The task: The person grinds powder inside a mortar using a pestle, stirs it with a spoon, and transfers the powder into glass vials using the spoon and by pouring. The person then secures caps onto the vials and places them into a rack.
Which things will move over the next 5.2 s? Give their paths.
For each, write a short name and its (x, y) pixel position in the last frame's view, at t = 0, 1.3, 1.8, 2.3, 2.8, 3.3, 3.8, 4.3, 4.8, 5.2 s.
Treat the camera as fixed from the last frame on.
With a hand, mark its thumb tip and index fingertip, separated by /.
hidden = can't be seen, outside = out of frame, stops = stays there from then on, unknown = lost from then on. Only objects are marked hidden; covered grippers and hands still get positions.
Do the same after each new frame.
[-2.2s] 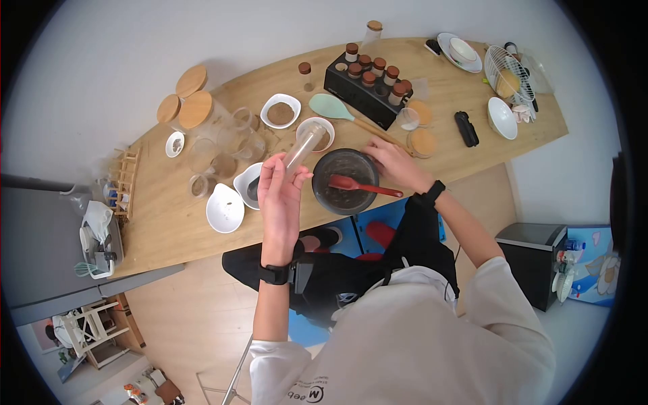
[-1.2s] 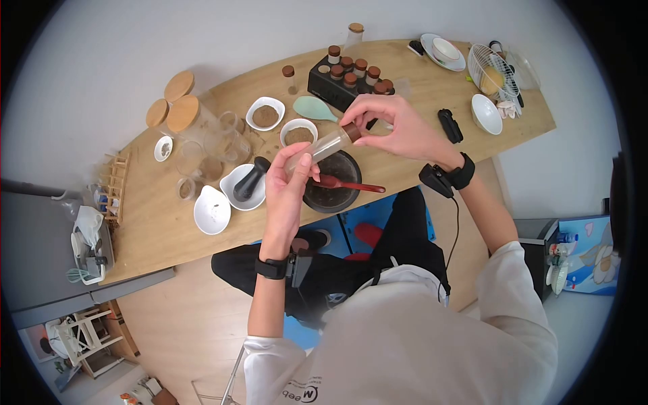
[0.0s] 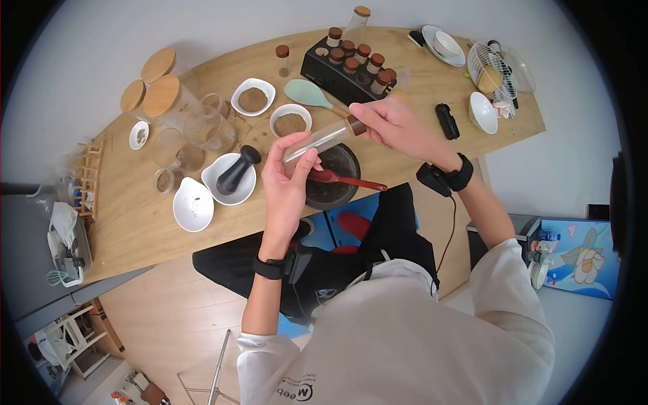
glass vial: (320, 141) (315, 143) (307, 139) (310, 144) (376, 66) (365, 73) (365, 79) stops
brown vial cap: (356, 125) (348, 126) (340, 122) (344, 124) (401, 58) (369, 59) (369, 70) stops
glass vial: hidden hidden hidden hidden hidden hidden hidden (400, 63) (402, 62) (381, 80)
brown vial cap: (390, 74) (390, 74) (390, 74) (390, 74) (390, 74) (390, 74) (390, 73) (408, 50) (415, 49) (409, 63)
left hand: (314, 150)/(308, 135) (307, 151)/(303, 139) (302, 145)/(297, 135) (309, 148)/(299, 137) (316, 147)/(306, 126) (318, 148)/(310, 130) (315, 149)/(308, 129) (313, 150)/(308, 128) (314, 150)/(308, 128) (324, 149)/(308, 126)
right hand: (351, 110)/(356, 136) (353, 120)/(346, 116) (343, 121)/(334, 121) (343, 123)/(340, 124) (394, 60)/(404, 56) (365, 62)/(373, 54) (395, 77)/(390, 67) (401, 59)/(401, 50) (408, 54)/(410, 46) (402, 67)/(400, 63)

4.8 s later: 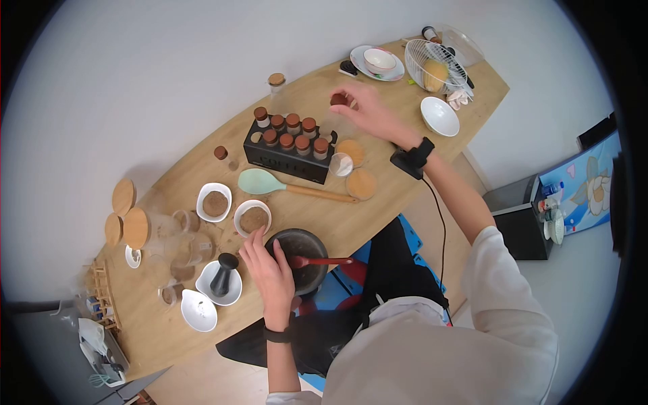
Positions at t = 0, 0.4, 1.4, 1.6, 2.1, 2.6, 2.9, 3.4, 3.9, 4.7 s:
glass vial: (330, 119) (305, 166) (291, 297) (282, 297) (275, 285) (275, 287) (277, 289) (275, 289) (228, 231) (239, 218)
brown vial cap: (338, 99) (324, 138) (296, 302) (285, 287) (280, 281) (284, 283) (287, 284) (314, 243) (330, 217) (326, 219)
left hand: (276, 245)/(263, 229) (282, 246)/(260, 232) (312, 284)/(307, 280) (303, 281)/(294, 281) (294, 273)/(285, 275) (289, 272)/(284, 274) (299, 280)/(293, 270) (301, 284)/(296, 283) (238, 242)/(230, 233) (248, 219)/(238, 210)
right hand: (333, 108)/(332, 97) (319, 146)/(318, 138) (301, 310)/(290, 301) (300, 308)/(283, 300) (292, 295)/(278, 278) (301, 287)/(281, 286) (306, 292)/(286, 297) (319, 291)/(300, 297) (327, 224)/(321, 216) (324, 225)/(319, 218)

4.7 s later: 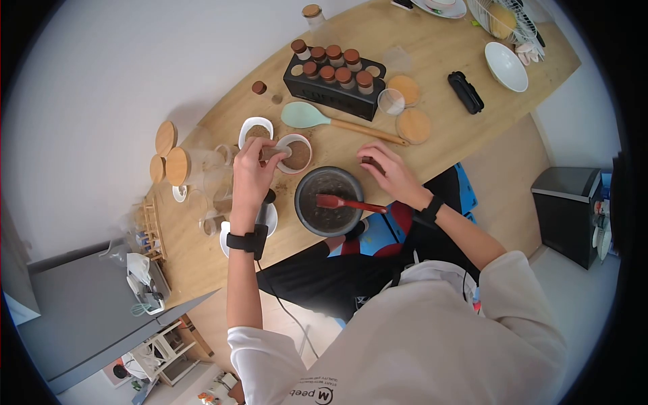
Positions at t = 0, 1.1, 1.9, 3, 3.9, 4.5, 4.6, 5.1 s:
glass vial: (274, 153) (276, 153) (281, 154) (272, 159) (280, 164) (283, 164) (278, 164) (276, 151)
red spoon: (349, 204) (349, 204) (349, 204) (349, 204) (302, 135) (299, 145) (306, 134) (305, 156)
left hand: (284, 154)/(273, 145) (282, 151)/(264, 138) (292, 158)/(275, 144) (265, 162)/(254, 150) (285, 176)/(277, 168) (284, 184)/(284, 171) (281, 175)/(277, 165) (270, 139)/(259, 131)
right hand: (366, 166)/(361, 158) (365, 166)/(359, 157) (364, 166)/(360, 157) (384, 190)/(387, 177) (320, 140)/(311, 131) (313, 148)/(306, 142) (320, 141)/(312, 136) (315, 147)/(311, 149)

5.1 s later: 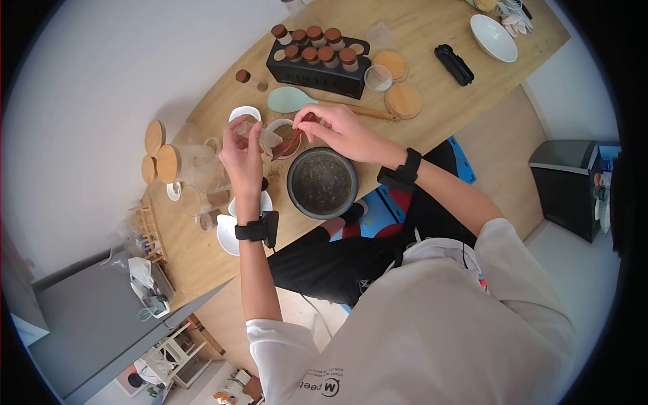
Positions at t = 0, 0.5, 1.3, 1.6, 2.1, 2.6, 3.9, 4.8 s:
glass vial: (264, 137) (264, 138) (261, 137) (259, 139) (263, 140) (258, 143) (257, 144) (257, 154)
red spoon: (294, 139) (293, 138) (277, 123) (275, 125) (281, 114) (309, 111) (342, 181) (343, 184)
left hand: (256, 125)/(245, 119) (252, 123)/(242, 120) (267, 132)/(234, 120) (270, 134)/(230, 118) (255, 133)/(228, 122) (228, 134)/(234, 125) (251, 142)/(244, 134) (251, 162)/(245, 153)
right hand: (302, 128)/(298, 131) (304, 119)/(299, 125) (310, 119)/(296, 114) (306, 126)/(292, 114) (320, 121)/(305, 106) (345, 118)/(332, 107) (358, 187)/(352, 181) (355, 151)/(350, 133)

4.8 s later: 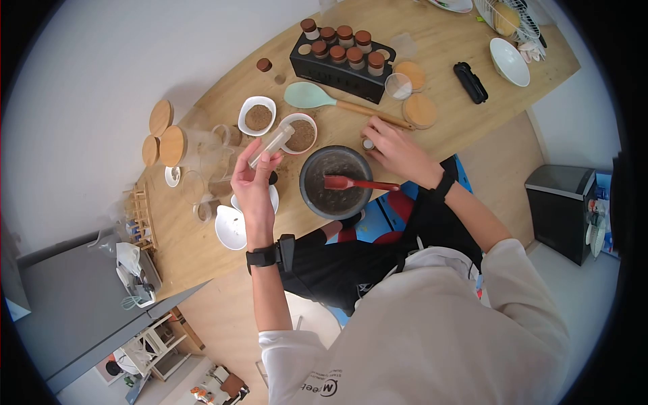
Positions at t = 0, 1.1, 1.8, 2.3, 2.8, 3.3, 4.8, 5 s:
glass vial: (272, 146) (286, 160) (295, 164) (314, 165) (327, 171) (319, 183) (316, 187) (319, 182)
brown vial cap: (369, 145) (315, 142) (329, 140) (338, 153) (352, 162) (336, 182) (316, 185) (322, 178)
left hand: (266, 153)/(258, 143) (294, 173)/(277, 153) (302, 175)/(283, 157) (325, 182)/(306, 154) (331, 192)/(318, 161) (326, 200)/(312, 170) stops
right hand: (369, 154)/(366, 136) (326, 150)/(308, 133) (338, 153)/(321, 131) (353, 159)/(322, 142) (364, 172)/(343, 153) (346, 185)/(329, 163) (325, 181)/(324, 167) (323, 166)/(322, 154)

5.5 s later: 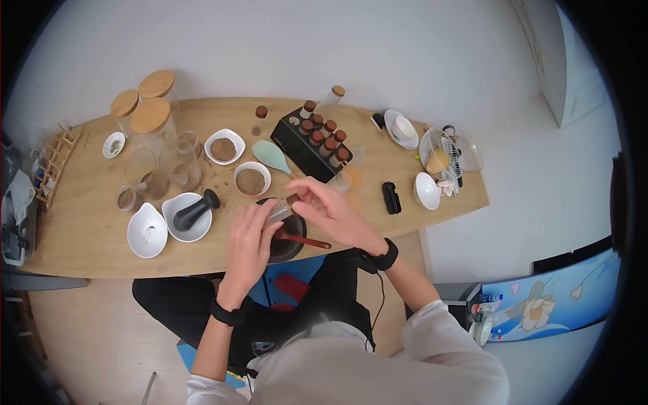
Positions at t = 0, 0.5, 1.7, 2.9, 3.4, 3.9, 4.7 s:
glass vial: (279, 211) (276, 207) (355, 149) hidden hidden hidden hidden
brown vial cap: (294, 201) (291, 198) (363, 138) hidden (354, 152) stops
glass vial with brown cap: (316, 139) (316, 139) (316, 139) (319, 135) (282, 259) (277, 279) (273, 260)
left hand: (276, 224)/(276, 203) (274, 220)/(273, 199) (262, 214)/(261, 198) (269, 214)/(258, 192) (289, 256)/(284, 252) (293, 271)/(289, 263) (285, 253)/(280, 258)
right hand: (294, 199)/(293, 202) (295, 200)/(291, 194) (359, 141)/(365, 137) (333, 127)/(343, 126) (279, 270)/(287, 251) (307, 290)/(286, 286) (298, 263)/(287, 254)

